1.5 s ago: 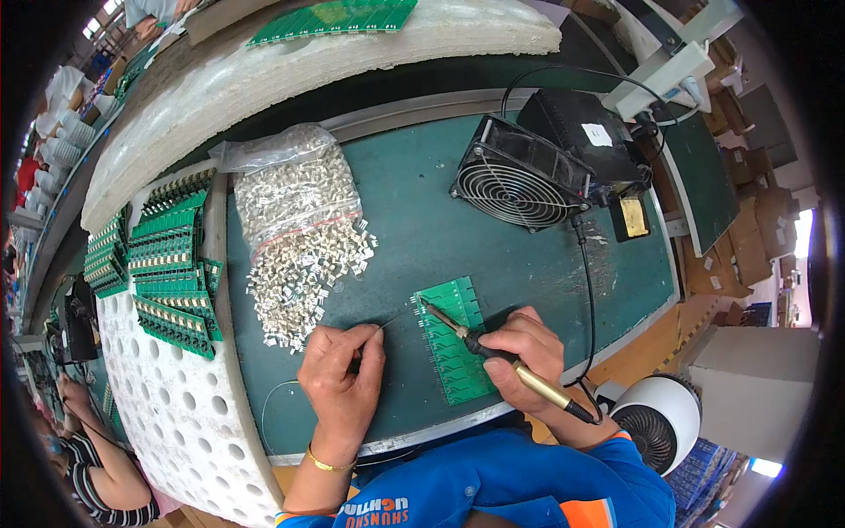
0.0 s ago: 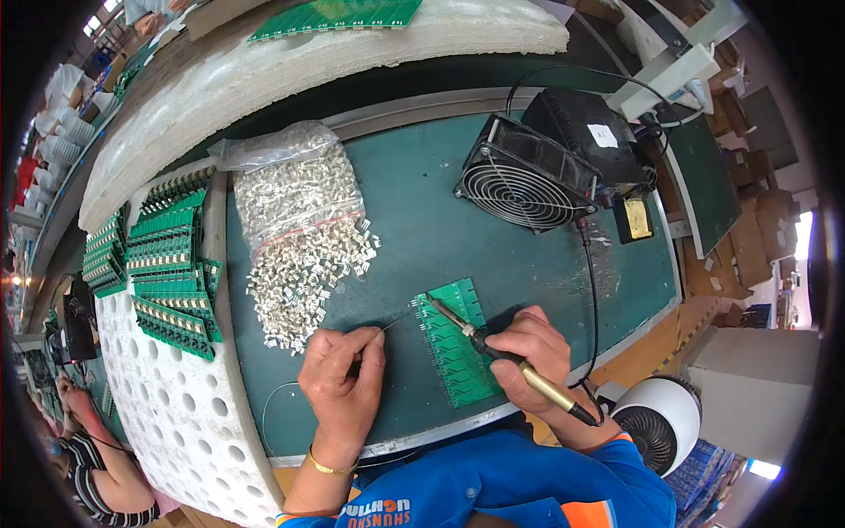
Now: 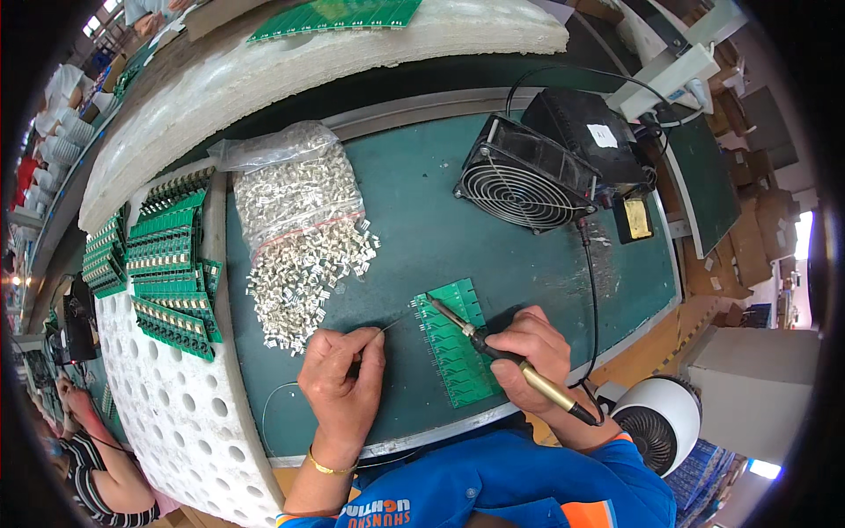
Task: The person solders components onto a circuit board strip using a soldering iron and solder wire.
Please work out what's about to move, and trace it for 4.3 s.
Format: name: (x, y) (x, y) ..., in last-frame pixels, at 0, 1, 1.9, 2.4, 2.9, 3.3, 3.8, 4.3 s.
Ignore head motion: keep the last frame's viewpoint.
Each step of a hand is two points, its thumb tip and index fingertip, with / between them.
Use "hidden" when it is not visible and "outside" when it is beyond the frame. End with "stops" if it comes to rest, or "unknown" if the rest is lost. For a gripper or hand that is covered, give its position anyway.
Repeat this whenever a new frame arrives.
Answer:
soldering iron with gold and black handle: (512, 360) (515, 357) (498, 377) (492, 385) (505, 377) (523, 340) (522, 336) (525, 323)
right hand: (480, 368)/(491, 340) (484, 367)/(495, 336) (463, 397)/(484, 353) (454, 410)/(481, 365) (471, 390)/(493, 358) (506, 358)/(509, 335) (501, 354)/(500, 334) (506, 344)/(502, 323)

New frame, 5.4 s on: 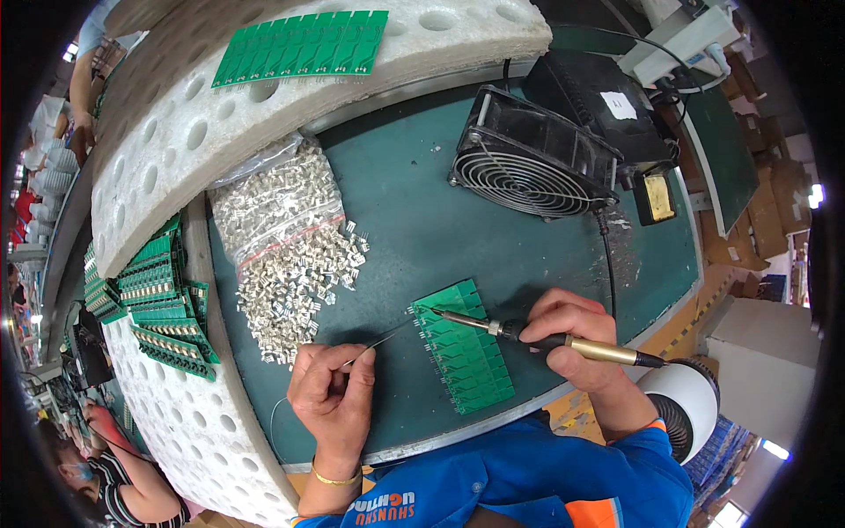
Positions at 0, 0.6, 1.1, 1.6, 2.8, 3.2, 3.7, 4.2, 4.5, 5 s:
soldering iron with gold and black handle: (544, 339) (533, 362) (531, 361) (530, 360) (519, 384) (515, 392) (520, 391) (515, 389) (512, 393) (507, 401)
thin silver solder wire: (360, 354) (370, 350) (372, 348) (375, 348) (377, 347) (379, 346) (376, 347) (380, 346) stops
left hand: (369, 352)/(361, 355) (379, 346)/(373, 349) (380, 345)/(376, 347) (381, 346)/(378, 347) (386, 345)/(382, 347) (386, 344)/(383, 346) (385, 346)/(380, 347) (387, 344)/(383, 345) stops
right hand: (546, 366)/(524, 334) (526, 373)/(508, 346) unknown

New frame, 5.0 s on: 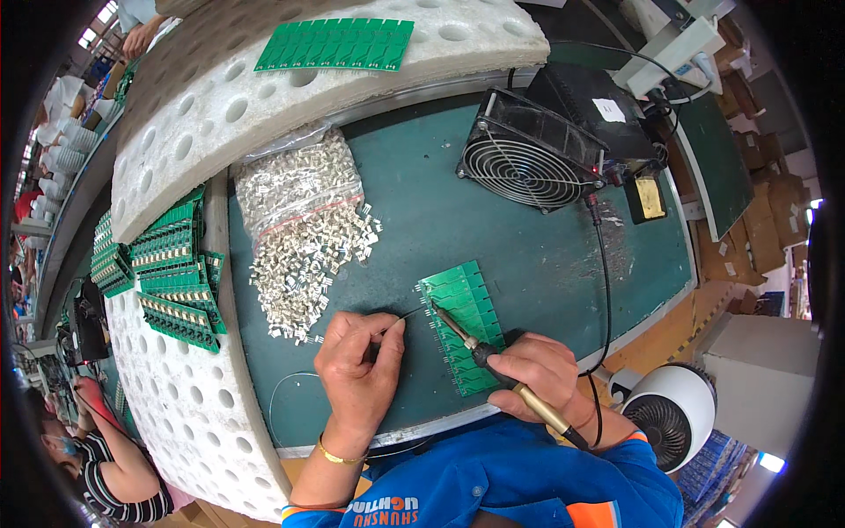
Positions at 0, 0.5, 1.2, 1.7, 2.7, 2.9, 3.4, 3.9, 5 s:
soldering iron with gold and black handle: (508, 379) (513, 375) (514, 364) (527, 351) (530, 348) (531, 354) (530, 353) hidden (536, 361)
right hand: (479, 400)/(493, 359) (486, 395)/(498, 353) (488, 372)/(496, 345) (505, 360)/(511, 336) (507, 351)/(513, 331) (512, 358)/(517, 339) (513, 356)/(513, 339) unknown

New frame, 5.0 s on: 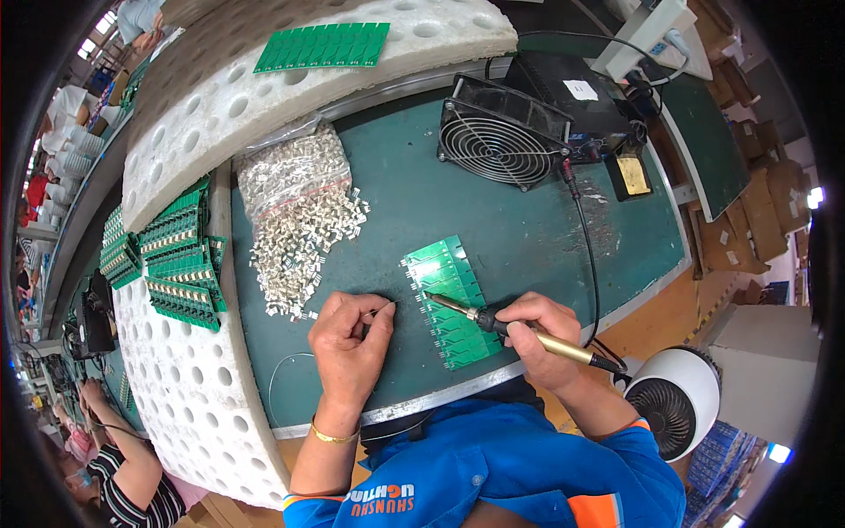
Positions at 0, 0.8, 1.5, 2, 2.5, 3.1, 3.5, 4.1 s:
soldering iron with gold and black handle: (522, 333) (520, 335) (512, 350) (505, 366) (496, 375) (502, 370) (495, 373) (492, 379)
thin silver solder wire: (379, 310) (383, 312) (388, 314) (390, 318) stops
left hand: (388, 309)/(383, 308) (392, 311)/(388, 308) (394, 312)/(392, 311) (396, 315)/(393, 314) stops
right hand: (504, 328)/(503, 317) (498, 333)/(501, 318) (491, 349)/(498, 331) (476, 377)/(491, 346) (464, 390)/(487, 355) (471, 383)/(491, 348) (463, 391)/(485, 354) (460, 393)/(482, 359)

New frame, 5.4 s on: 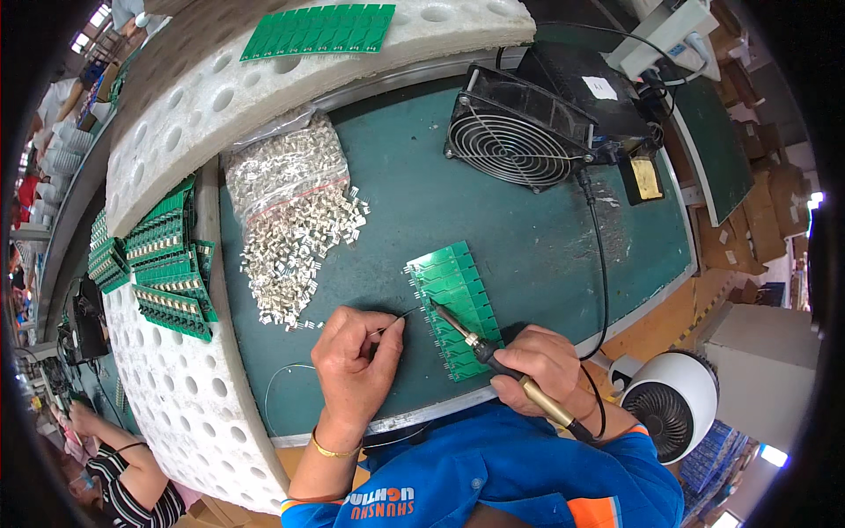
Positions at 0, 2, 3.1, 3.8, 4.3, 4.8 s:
soldering iron with gold and black handle: (511, 374) (527, 356) (522, 373) (518, 375) (519, 375) (515, 387)
right hand: (484, 379)/(501, 354) (506, 352)/(516, 342) (499, 374)/(511, 356) (493, 385)/(507, 359) (497, 376)/(509, 359) (489, 392)/(506, 371)

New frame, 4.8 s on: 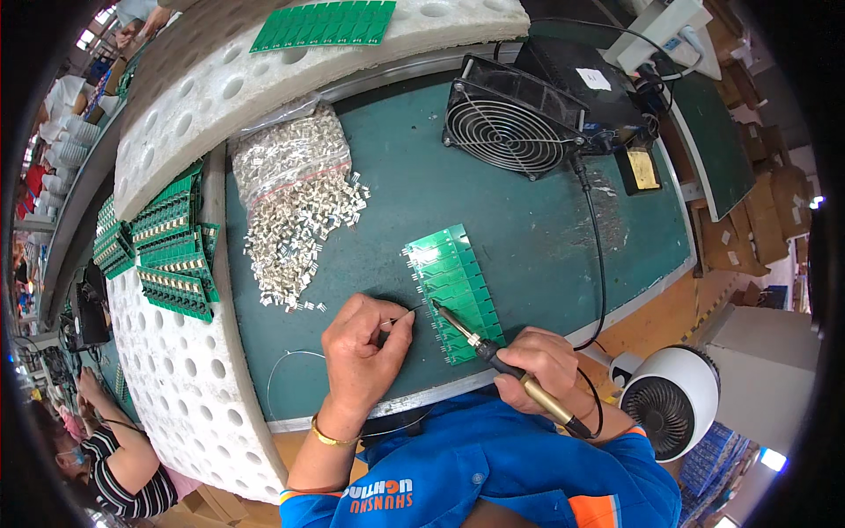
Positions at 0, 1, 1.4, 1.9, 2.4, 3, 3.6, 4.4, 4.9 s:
soldering iron with gold and black handle: (512, 371) (505, 378) (504, 378) (510, 375) (506, 376) (514, 372) (521, 350) (530, 348) (530, 362)
thin silver solder wire: (400, 318) (402, 316) (402, 315) (400, 316) (402, 316) (397, 315) (382, 316) (388, 320) (395, 329)
left hand: (407, 316)/(402, 318) (410, 314)/(405, 315) (409, 311)/(404, 314) (407, 314)/(401, 317) (408, 315)/(404, 316) (406, 315)/(399, 318) (395, 310)/(383, 318) (398, 317)/(389, 324) (403, 328)/(397, 333)
right hand: (486, 376)/(504, 354) (477, 386)/(496, 361) (480, 382)/(497, 363) (485, 376)/(499, 359) (481, 379)/(496, 359) (487, 385)/(506, 357) (504, 366)/(514, 336) (519, 349)/(525, 332) (512, 357)/(520, 345)

